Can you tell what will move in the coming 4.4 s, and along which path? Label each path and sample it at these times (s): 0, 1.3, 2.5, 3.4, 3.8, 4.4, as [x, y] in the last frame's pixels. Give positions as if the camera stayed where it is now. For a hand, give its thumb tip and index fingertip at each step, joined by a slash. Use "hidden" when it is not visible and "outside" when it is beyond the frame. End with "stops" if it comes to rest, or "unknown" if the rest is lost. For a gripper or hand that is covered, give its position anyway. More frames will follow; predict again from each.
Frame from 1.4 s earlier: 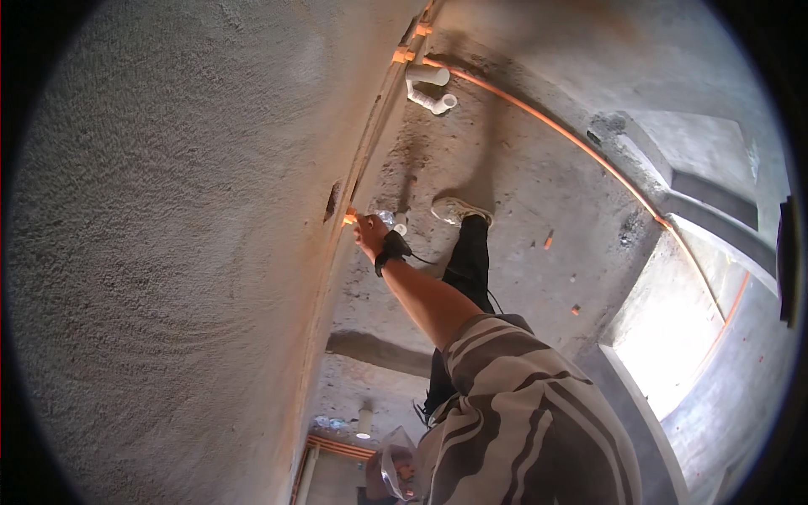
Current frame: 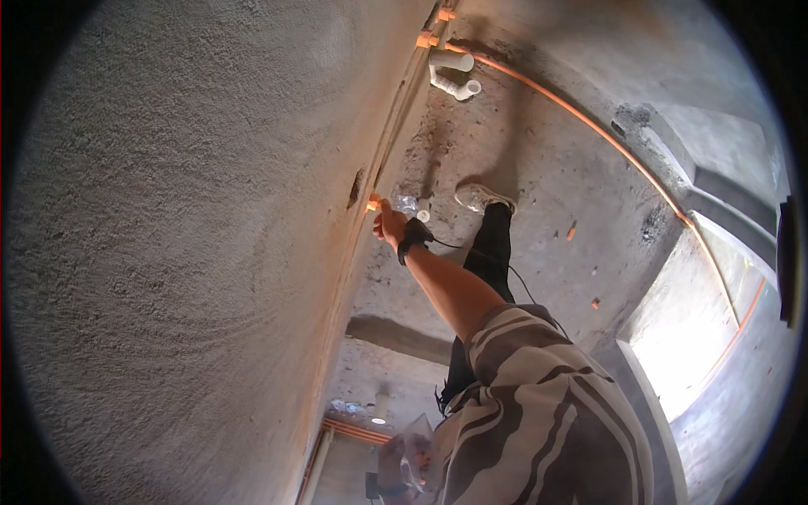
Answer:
clear plastic bag of pipe plugs: [418, 457] [421, 453] [422, 453] [428, 456] [450, 436] [481, 454]
left hand: [396, 439]/[413, 441] [402, 439]/[415, 433] [406, 439]/[418, 436] [410, 441]/[420, 433] [413, 429]/[430, 408] [430, 462]/[448, 440]
right hand: [383, 198]/[379, 216] [392, 188]/[388, 203] [390, 193]/[393, 198] [384, 191]/[378, 210] [408, 352]/[427, 351] [457, 494]/[452, 493]

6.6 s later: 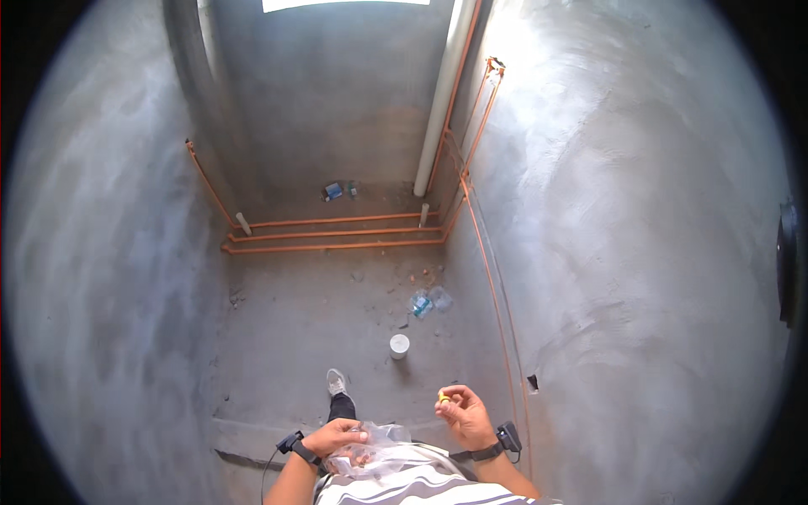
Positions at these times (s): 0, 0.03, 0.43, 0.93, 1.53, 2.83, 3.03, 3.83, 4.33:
clear plastic bag of pipe plugs: [372, 451] [368, 443] [308, 344] [257, 259] [236, 201] [202, 204] [202, 204] [201, 205] [198, 197]
orange threaded pipe plug: [444, 398] [442, 388] [384, 274] [305, 184] [261, 152] [202, 161] [201, 161] stops
left hand: [365, 433]/[369, 436] [362, 426]/[366, 429] [308, 331]/[312, 335] [254, 250]/[260, 253] [231, 197]/[237, 198] [193, 205]/[198, 205] [192, 204]/[198, 205] [194, 205]/[198, 206] [192, 198]/[195, 197]
right hand: [442, 403]/[444, 389] [441, 396]/[443, 381] [384, 281]/[388, 267] [306, 183]/[307, 183] [262, 149]/[263, 151] [202, 159]/[204, 161] [201, 159]/[203, 161] [202, 154]/[201, 166] [197, 160]/[196, 171]

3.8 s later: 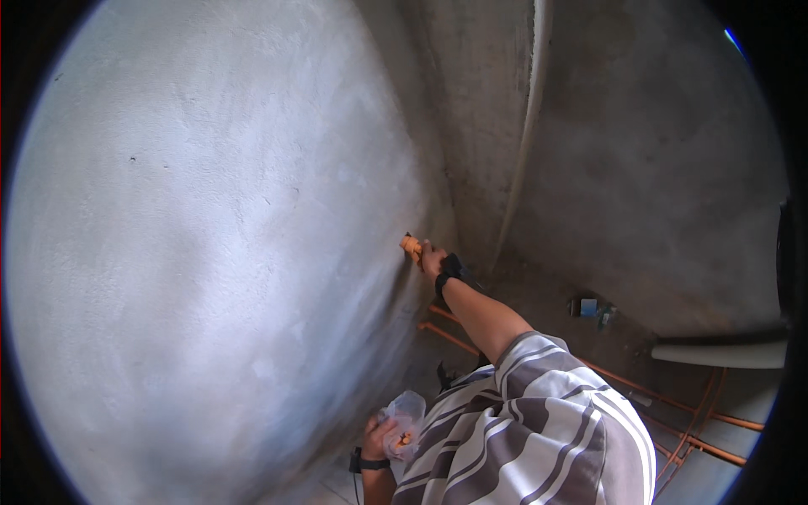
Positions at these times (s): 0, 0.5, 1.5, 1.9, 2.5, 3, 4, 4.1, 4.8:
right hand: [425, 235]/[418, 255] [412, 244]/[406, 267] [422, 239]/[415, 258] [430, 235]/[421, 252] [425, 238]/[420, 256] [421, 242]/[414, 258] [422, 242]/[425, 252] stops

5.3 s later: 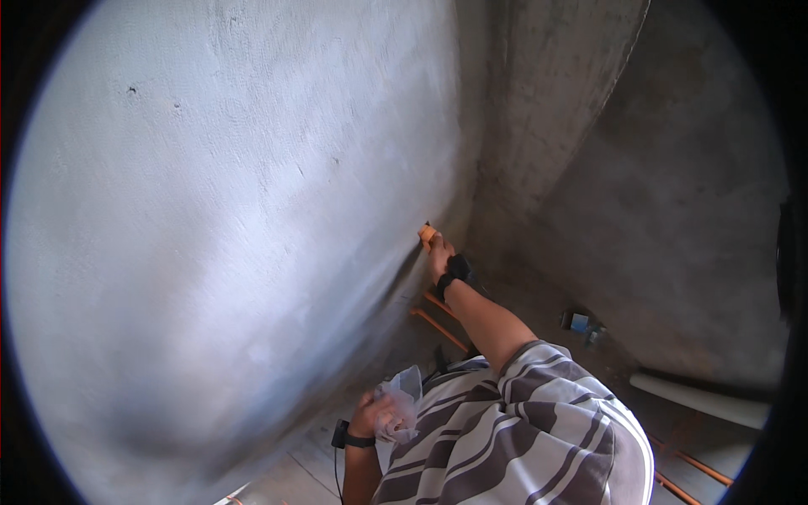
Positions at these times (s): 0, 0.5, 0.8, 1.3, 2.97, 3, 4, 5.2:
clear plastic bag of pipe plugs: [399, 405] [400, 413] [403, 421] [452, 480] [725, 421] [726, 420] [714, 448] [711, 430]
orange threaded pipe plug: [433, 236] [411, 254] [411, 254] [411, 254] hidden hidden hidden hidden
left hand: [386, 394]/[392, 394] [383, 396]/[401, 398] [381, 391]/[409, 406] [474, 448]/[483, 463] [736, 414]/[726, 422] [736, 415]/[727, 423] [724, 438]/[717, 444] [720, 423]/[713, 425]
right hand: [437, 232]/[432, 238] [422, 302]/[425, 310] [411, 441]/[410, 434] [461, 501]/[463, 489] unknown

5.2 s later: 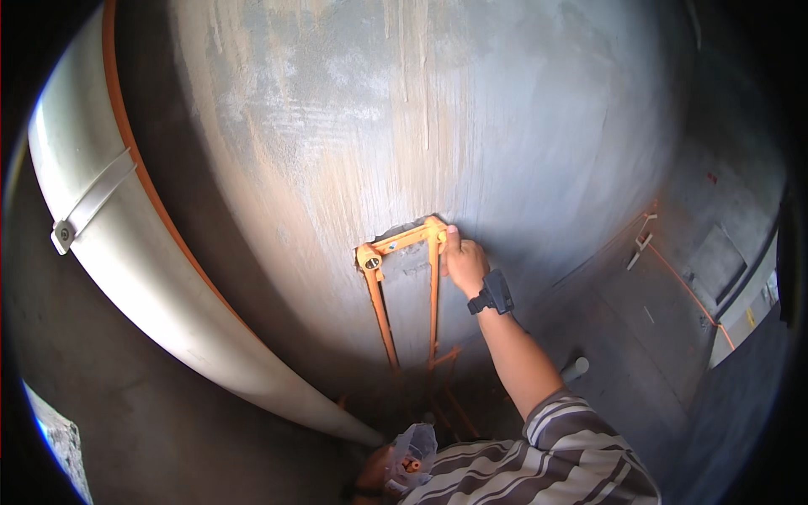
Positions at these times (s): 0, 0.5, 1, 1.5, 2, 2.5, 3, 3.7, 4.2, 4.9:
right hand: [445, 234]/[445, 257] [447, 231]/[455, 248] [441, 227]/[444, 248] [447, 231]/[453, 249] [441, 227]/[452, 244] [440, 226]/[437, 255] [439, 234]/[449, 244] stops

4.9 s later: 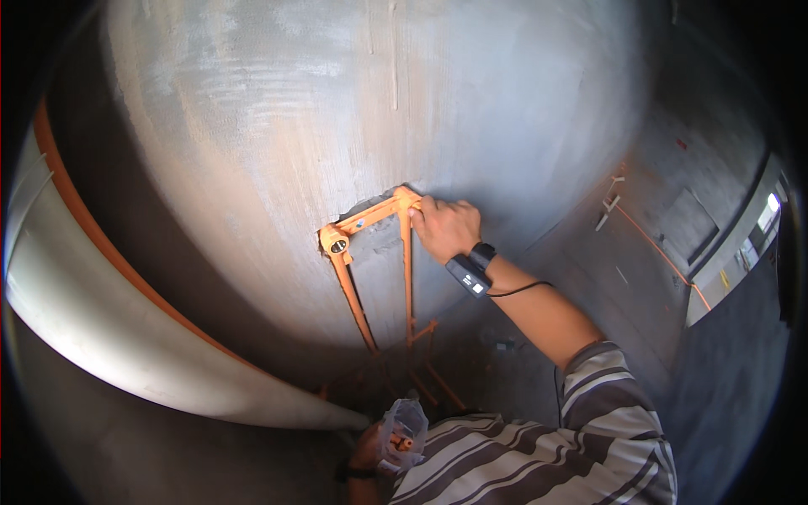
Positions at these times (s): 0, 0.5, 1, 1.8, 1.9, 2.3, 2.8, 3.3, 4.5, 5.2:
orange threaded pipe plug: hidden hidden hidden hidden hidden [374, 264] [351, 250] [345, 252] [341, 248] [343, 246]
left hand: [380, 425]/[394, 430] [383, 429]/[401, 430] [366, 424]/[398, 424] [364, 428]/[397, 427] [362, 429]/[395, 429] [369, 429]/[399, 435] [368, 432]/[396, 436] [367, 428]/[396, 432] [371, 429]/[396, 429] [380, 435]/[391, 431]
right hand: [415, 210]/[429, 214] [421, 204]/[433, 213] [413, 437]/[407, 438] [404, 454]/[397, 450] [404, 449]/[397, 445] [378, 274]/[379, 249] [355, 259]/[355, 244] [346, 259]/[352, 252] [340, 251]/[358, 262] [347, 245]/[362, 256]

